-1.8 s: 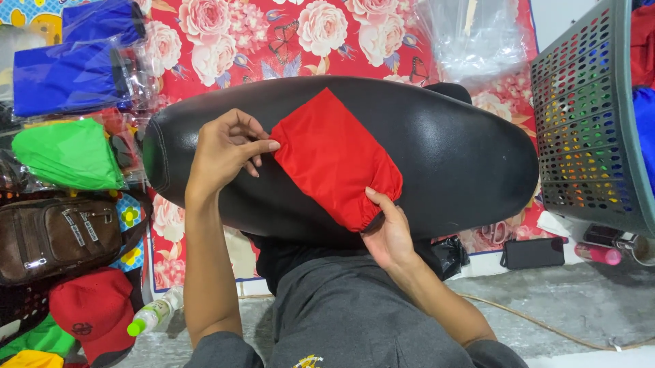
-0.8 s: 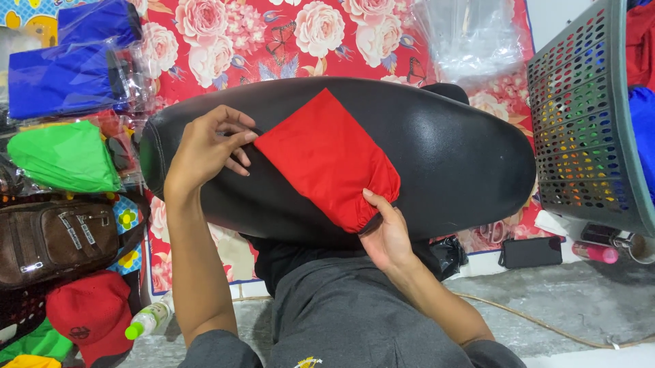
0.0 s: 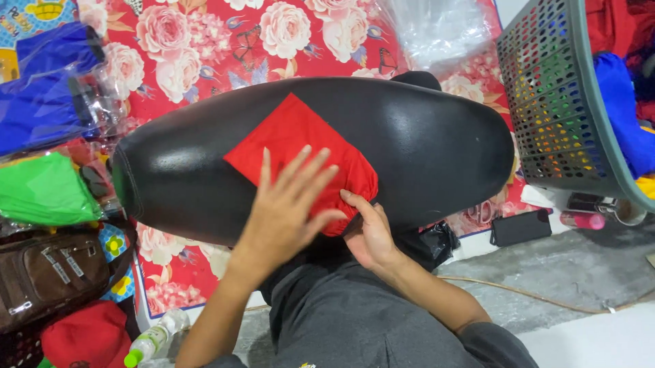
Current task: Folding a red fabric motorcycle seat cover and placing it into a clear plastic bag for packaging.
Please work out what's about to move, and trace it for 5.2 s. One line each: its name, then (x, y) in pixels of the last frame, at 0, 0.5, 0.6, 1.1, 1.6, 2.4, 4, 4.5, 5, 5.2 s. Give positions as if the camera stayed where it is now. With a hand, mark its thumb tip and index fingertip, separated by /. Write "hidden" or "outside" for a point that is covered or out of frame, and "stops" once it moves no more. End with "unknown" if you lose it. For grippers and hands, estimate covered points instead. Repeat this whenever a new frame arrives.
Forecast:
red fabric seat cover: (302, 153) (315, 153) (317, 153) (317, 166) (339, 152) outside outside outside outside outside
left hand: (342, 210)/(340, 165) (360, 215)/(352, 164) (361, 213)/(351, 163) (277, 156)/(265, 137) (232, 151)/(223, 135) (417, 29)/(419, 24) outside unknown
right hand: (342, 193)/(342, 189) (345, 182)/(349, 179) (346, 181)/(348, 176) (343, 175)/(349, 175) (371, 170)/(387, 164) outside outside outside outside outside

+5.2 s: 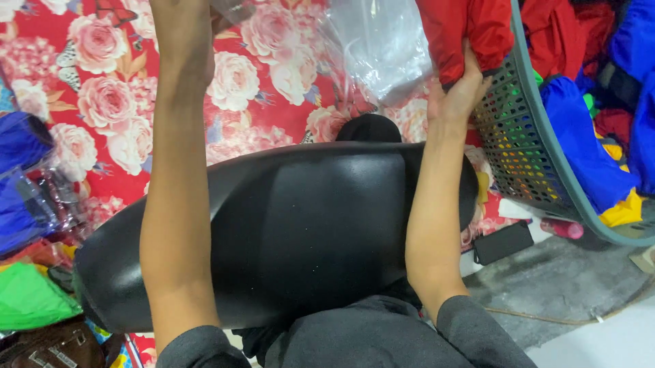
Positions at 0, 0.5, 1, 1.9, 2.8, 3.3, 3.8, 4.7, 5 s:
red fabric seat cover: (464, 29) (251, 87) (302, 73) (320, 94) (320, 270) (323, 266) (321, 269) (298, 316) (299, 314)
clear plastic bag: (233, 12) (128, 97) (114, 138) (145, 299) (114, 340) (135, 314) (125, 329) (109, 336) (110, 338)
left hand: outside (99, 43)/(109, 22) outside/(14, 67) outside/(4, 275) (143, 353)/(114, 356) (227, 348)/(212, 346) (183, 354)/(183, 356) (173, 361)/(183, 362) (163, 366)/(179, 362)
right hand: (461, 45)/(480, 40) (316, 98)/(335, 67) (337, 89)/(342, 70) (349, 117)/(354, 101) (359, 288)/(364, 274) (356, 282)/(368, 268) (353, 284)/(366, 270) (334, 309)/(326, 294) (337, 309)/(330, 296)

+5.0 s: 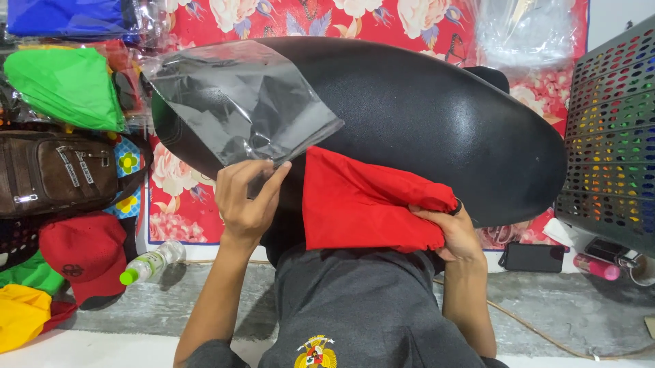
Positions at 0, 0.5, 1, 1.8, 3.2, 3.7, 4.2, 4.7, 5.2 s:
red fabric seat cover: (374, 201) (373, 202) (373, 202) (373, 200) (386, 167) (386, 171) (379, 164) (375, 167) (366, 164)
clear plastic bag: (244, 104) (244, 100) (245, 102) (255, 101) (271, 107) (275, 109) (274, 103) (258, 110) (272, 117)
left hand: (271, 162)/(288, 165) (256, 151)/(267, 149) (259, 151)/(274, 152) (271, 152)/(288, 157) (314, 183)/(336, 178) (338, 193)/(350, 175) (335, 174)/(356, 170) (351, 161)/(335, 123) (247, 101)/(185, 68)
right hand: (414, 211)/(415, 195) (415, 211)/(417, 195) (415, 210)/(417, 195) (416, 211)/(419, 195) (412, 185)/(430, 178) (413, 190)/(422, 184) (408, 188)/(417, 178) (400, 184)/(408, 175) (397, 186)/(405, 175)

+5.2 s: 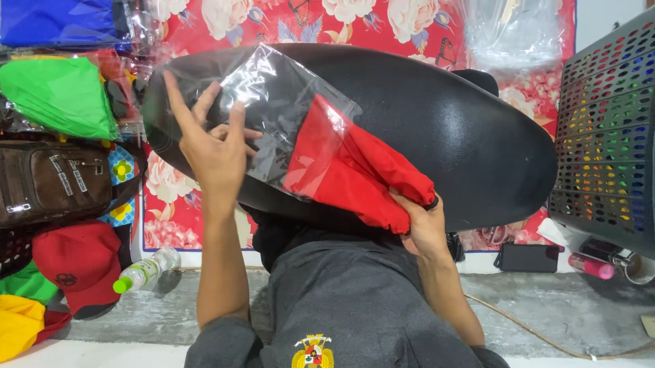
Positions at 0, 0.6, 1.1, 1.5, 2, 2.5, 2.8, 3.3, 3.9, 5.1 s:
red fabric seat cover: (356, 166) (342, 161) (332, 156) (332, 157) (334, 157) (344, 160) (352, 170) (362, 178) (375, 181) (364, 139)
clear plastic bag: (261, 121) (245, 118) (240, 119) (237, 118) (233, 114) (242, 112) (247, 108) (270, 99) (297, 100) (341, 117)
left hand: (235, 106)/(172, 74) (238, 104)/(220, 93) (238, 119)/(231, 108) (265, 145)/(266, 121) (324, 172)/(306, 142) (320, 140)/(320, 136) (335, 138)/(328, 140) (341, 133)/(335, 134) (354, 134)/(346, 130) (404, 173)/(405, 164)
right hand: (388, 187)/(395, 176) (376, 180)/(386, 168) (365, 178)/(379, 167) (363, 180)/(375, 167) (362, 179)/(371, 167) (366, 180)/(372, 167) (378, 193)/(378, 182) (394, 219)/(384, 192) (395, 227)/(386, 189) (397, 180)/(399, 167)

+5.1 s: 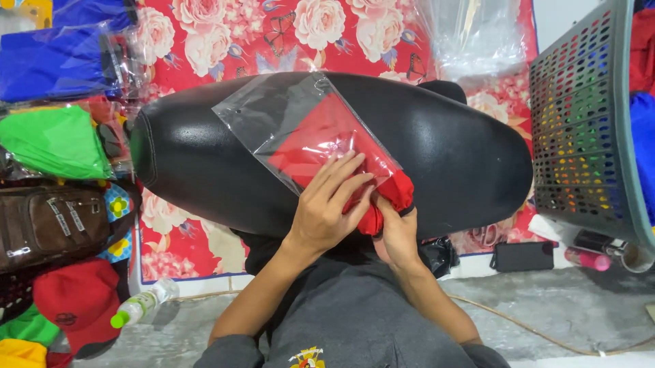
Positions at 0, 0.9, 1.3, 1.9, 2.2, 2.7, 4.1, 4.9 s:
red fabric seat cover: (338, 155) (310, 139) (306, 134) (304, 134) (324, 138) (335, 156) (324, 137) (326, 133)
clear plastic bag: (307, 138) (306, 137) (305, 134) (310, 138) (327, 143) (333, 156) (330, 147) (330, 143)
left hand: (371, 184)/(371, 175) (382, 202)/(385, 193) (381, 203)/(384, 193) (381, 210)/(388, 197) (381, 208)/(384, 198) (362, 133)/(351, 104) (364, 226)/(377, 201) (362, 233)/(364, 212)
right hand: (373, 191)/(373, 179) (393, 164)/(373, 162) (382, 158)/(368, 165) (377, 160)/(365, 164) (384, 169)/(371, 170) (380, 173)/(369, 179) (379, 169)/(374, 188) (374, 188)/(375, 169)

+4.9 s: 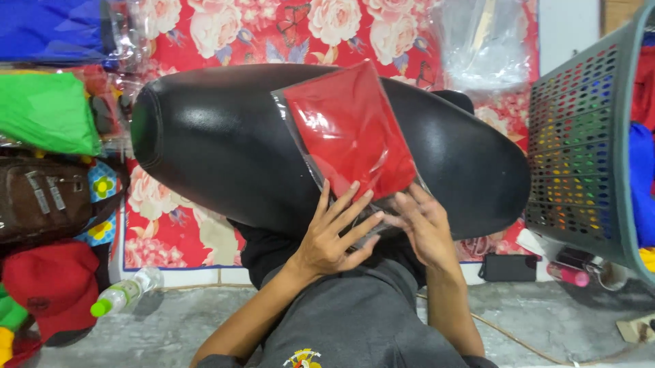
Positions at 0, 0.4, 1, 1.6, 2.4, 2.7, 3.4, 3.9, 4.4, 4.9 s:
red fabric seat cover: (350, 133) (353, 143) (351, 140) (339, 133) (343, 132) (346, 130) (341, 129) (337, 123) (331, 122) (329, 122)
clear plastic bag: (353, 143) (357, 158) (356, 156) (337, 149) (338, 147) (340, 147) (336, 143) (334, 137) (328, 132) (327, 131)
left hand: (379, 236)/(386, 215) (317, 209)/(324, 218) (352, 207)/(343, 204) (304, 188)/(302, 188) (293, 210)/(284, 215) (342, 177)/(347, 163) (356, 216)/(388, 190) (354, 216)/(365, 187) (347, 212)/(373, 183) (351, 212)/(378, 182)
right hand: (393, 193)/(393, 173) (398, 199)/(394, 181) (391, 219)/(387, 209) (398, 241)/(399, 213) (337, 241)/(342, 194) (373, 222)/(372, 218) (376, 192)/(386, 175) (318, 171)/(296, 128) (317, 148)/(293, 119) (319, 135)/(294, 109)

